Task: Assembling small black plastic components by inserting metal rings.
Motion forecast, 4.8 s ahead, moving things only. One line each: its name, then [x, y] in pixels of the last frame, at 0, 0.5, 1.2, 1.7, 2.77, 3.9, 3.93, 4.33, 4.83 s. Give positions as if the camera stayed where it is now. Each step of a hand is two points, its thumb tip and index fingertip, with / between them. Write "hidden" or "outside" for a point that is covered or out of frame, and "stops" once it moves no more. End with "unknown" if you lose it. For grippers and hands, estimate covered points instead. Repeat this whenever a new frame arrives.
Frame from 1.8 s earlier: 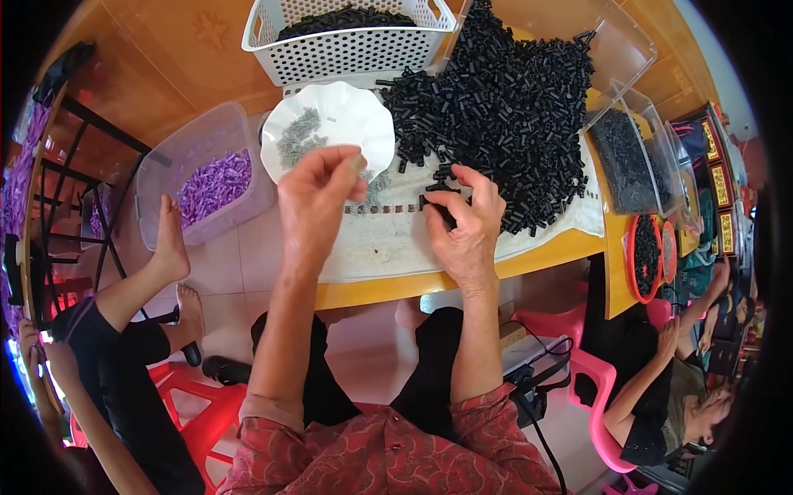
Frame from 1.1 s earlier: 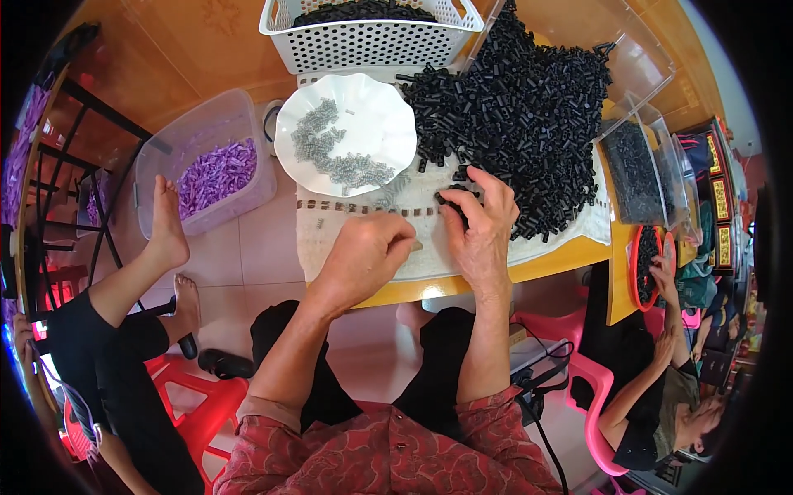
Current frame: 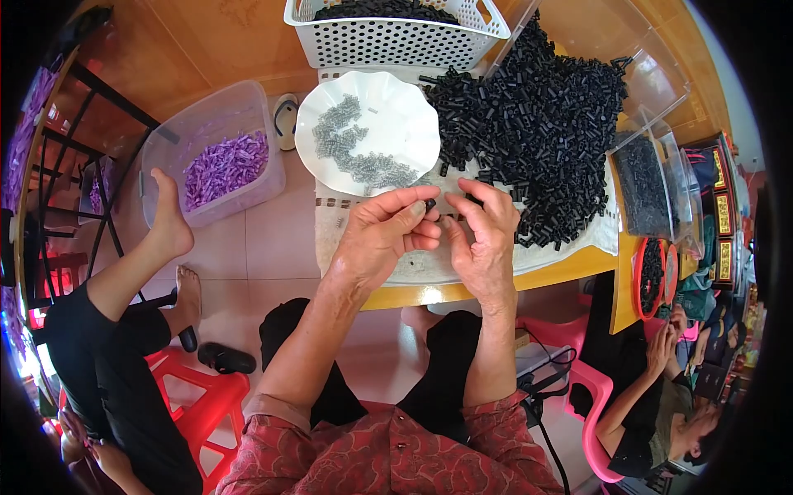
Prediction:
black plastic barrel housing: [430, 204] [412, 194] [384, 179] [390, 183] hidden hidden hidden [413, 208] [418, 208]
left hand: [419, 206]/[434, 192] [421, 213]/[435, 205] [377, 185]/[387, 171] [385, 188]/[396, 171] [419, 221]/[424, 213] [418, 221]/[420, 218] [418, 220]/[420, 215] [404, 200]/[420, 188] [406, 200]/[418, 188]
right hand: [453, 219]/[453, 205] [444, 218]/[444, 207] [432, 222]/[435, 214] [438, 214]/[439, 210] [436, 221]/[437, 217] [440, 216]/[445, 213] [442, 215]/[446, 212] [443, 217]/[446, 213] [425, 224]/[431, 220]

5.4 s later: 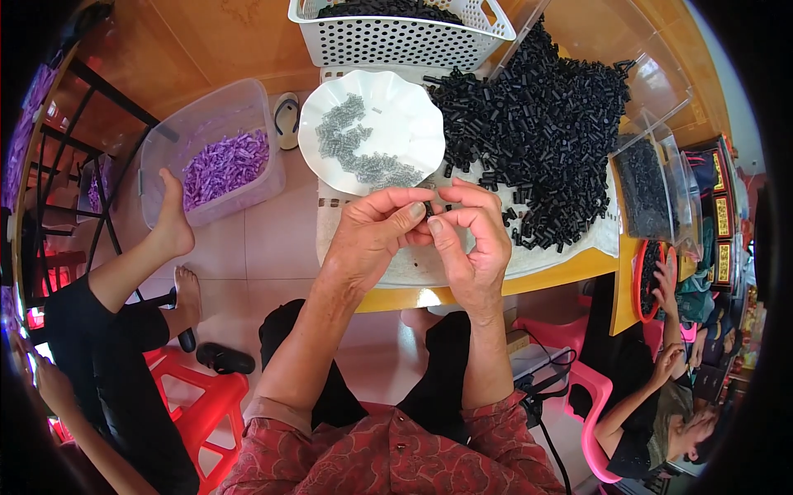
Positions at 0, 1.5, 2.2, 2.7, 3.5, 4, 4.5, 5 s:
black plastic plunger: hidden [453, 208] [446, 216] [445, 215] [437, 214] stops
right hand: [435, 222]/[441, 222] [457, 220]/[456, 203] [449, 226]/[452, 210] [447, 227]/[450, 211] [441, 224]/[449, 215] stops

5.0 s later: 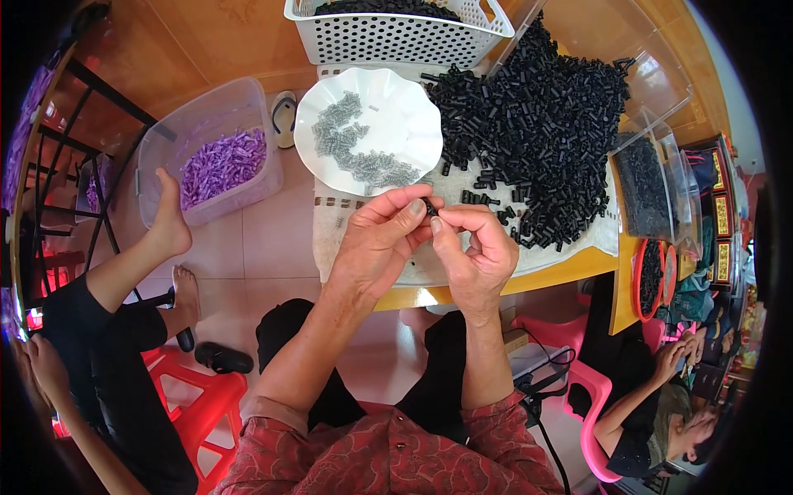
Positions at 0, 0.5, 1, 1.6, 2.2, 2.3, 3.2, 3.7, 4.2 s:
black plastic barrel housing: [428, 205] [430, 208] [428, 208] [429, 210] [430, 212] [430, 213] [428, 215] [439, 216] [435, 222]
left hand: [413, 203]/[427, 188] [418, 209]/[428, 191] [416, 206]/[426, 190] [415, 206]/[429, 191] [417, 206]/[431, 191] [417, 208]/[432, 192] [420, 208]/[427, 186] [432, 230]/[440, 188] [429, 249]/[438, 197]
right hand: [437, 222]/[446, 215] [438, 225]/[447, 219] [434, 222]/[443, 215] [428, 227]/[444, 218] [428, 230]/[445, 220] [427, 230]/[446, 220] [423, 228]/[439, 186] [428, 230]/[448, 197] [427, 236]/[445, 209]

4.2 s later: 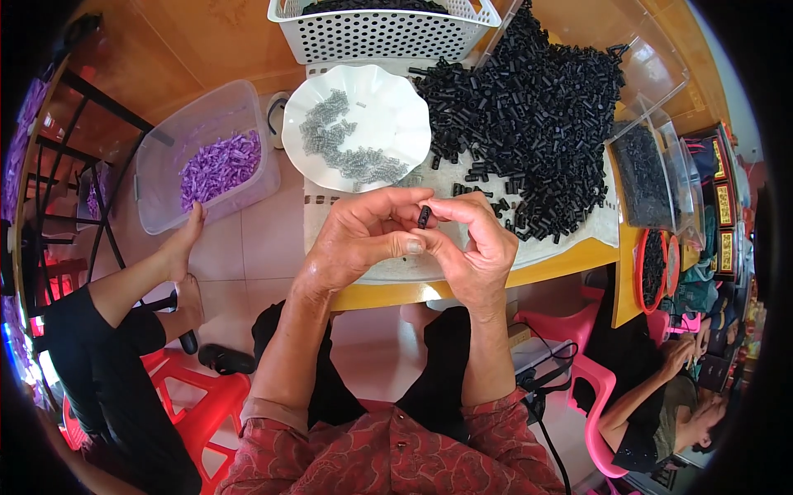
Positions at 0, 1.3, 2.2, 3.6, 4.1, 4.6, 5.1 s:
left hand: [419, 244]/[427, 192] [405, 210]/[422, 181] [401, 199]/[415, 183] [409, 206]/[418, 174] [422, 234]/[424, 179] [429, 249]/[426, 178] [429, 243]/[428, 185]
right hand: [417, 231]/[433, 203] [405, 234]/[427, 196] [417, 218]/[433, 213] [408, 228]/[421, 188] [414, 227]/[430, 190] [417, 228]/[430, 198] [417, 229]/[431, 203]

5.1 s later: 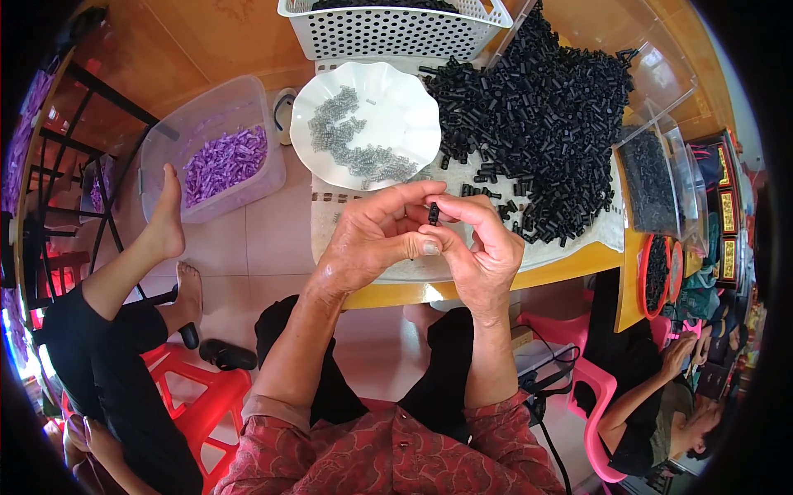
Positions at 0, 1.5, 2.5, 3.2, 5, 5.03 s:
black plastic barrel housing: [434, 214] [437, 210] [401, 162] hidden hidden hidden
black plastic plunger: hidden hidden [466, 187] [484, 179] [474, 189] [474, 189]
left hand: [438, 244]/[438, 184] [422, 211]/[431, 180] [401, 169]/[406, 148] [387, 64]/[384, 58] [449, 224]/[449, 206] [453, 223]/[454, 204]
right hand: [426, 229]/[441, 203] [429, 222]/[446, 193] [466, 196]/[473, 189] [495, 190]/[501, 183] [479, 199]/[483, 189] [479, 200]/[484, 189]

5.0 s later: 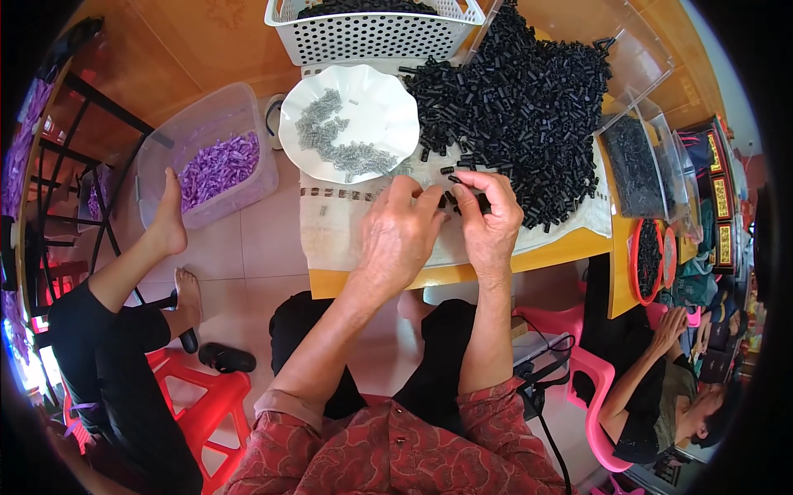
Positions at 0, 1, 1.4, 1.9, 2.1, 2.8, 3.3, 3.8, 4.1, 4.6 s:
black plastic barrel housing: [442, 202] [406, 196] [385, 182] [374, 175] [371, 176] [380, 178] [398, 195] [398, 197] [400, 200] [405, 205]
black plastic plunger: [454, 179] [435, 191] [435, 196] hidden hidden hidden hidden hidden hidden hidden
left hand: [435, 213]/[434, 194] [403, 205]/[409, 182] [383, 191]/[387, 168] [362, 177]/[363, 169] [357, 173]/[358, 170] [366, 180]/[380, 164] [390, 200]/[404, 180] [391, 204]/[402, 185] [394, 205]/[406, 189] [398, 207]/[411, 195]
right hand: [460, 190]/[463, 179] [444, 199]/[445, 192] [443, 202]/[445, 192] [438, 199]/[439, 191] [419, 207]/[418, 202] [410, 209]/[409, 200] [421, 199]/[426, 194] [420, 202]/[425, 196] [419, 203]/[423, 198] [414, 210]/[424, 206]

